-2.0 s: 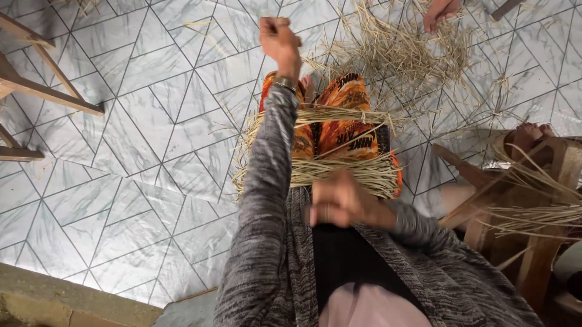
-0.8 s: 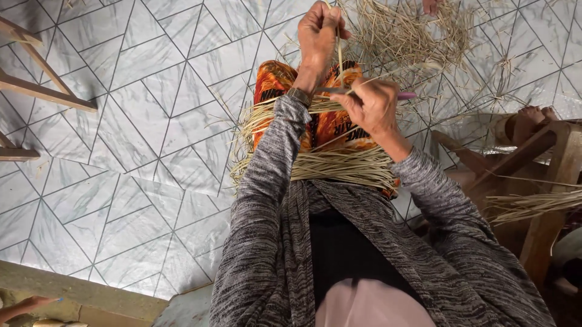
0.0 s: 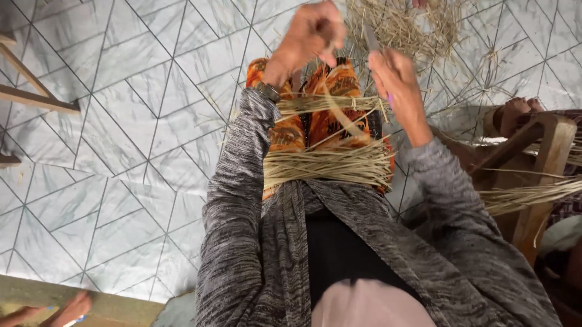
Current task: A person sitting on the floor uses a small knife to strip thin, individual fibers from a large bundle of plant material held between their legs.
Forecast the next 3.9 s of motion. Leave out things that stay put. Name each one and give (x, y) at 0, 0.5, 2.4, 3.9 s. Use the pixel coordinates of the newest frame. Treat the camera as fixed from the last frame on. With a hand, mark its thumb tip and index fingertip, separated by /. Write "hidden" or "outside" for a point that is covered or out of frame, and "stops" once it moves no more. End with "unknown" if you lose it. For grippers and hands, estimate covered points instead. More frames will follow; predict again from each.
small knife with purple handle: (377, 58) (350, 66) hidden (340, 147)
single thin plant strip: (336, 111) (338, 74) hidden (311, 130)
left hand: (331, 38)/(344, 28) (337, 68)/(340, 69) (188, 122)/(189, 118) (294, 130)/(299, 144)
right hand: (373, 59)/(370, 71) (345, 63)/(350, 83) unknown

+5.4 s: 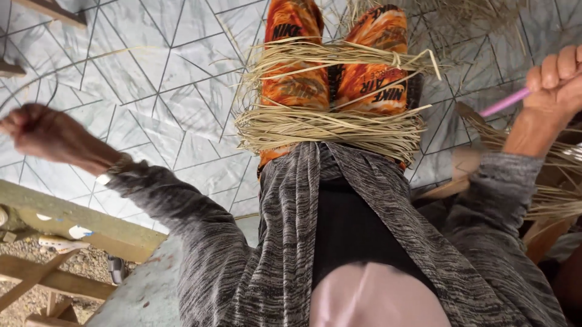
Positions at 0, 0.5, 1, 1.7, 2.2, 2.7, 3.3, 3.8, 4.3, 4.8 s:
small knife with purple handle: (518, 96) (488, 112) (456, 129) (459, 88) (370, 41) (364, 42) (382, 40) stops
single thin plant strip: (68, 67) (331, 70) (115, 113) hidden hidden hidden hidden hidden hidden hidden
tied bundle of plant fibers: (335, 54) (335, 54) (335, 54) (335, 54) (323, 55) (319, 52) (321, 54) stops
left hand: (17, 111)/(4, 116) (338, 96)/(338, 87) (143, 101)/(140, 103) (271, 82)/(266, 63) (318, 71)/(327, 68) (314, 62)/(320, 63) (322, 63)/(322, 68) (324, 63)/(324, 61) stops
right hand: outside/(581, 57) (356, 101)/(365, 108) (447, 129)/(452, 125) (441, 81)/(438, 74) (356, 41)/(357, 37) (353, 40)/(372, 54) (368, 39)/(386, 54) stops

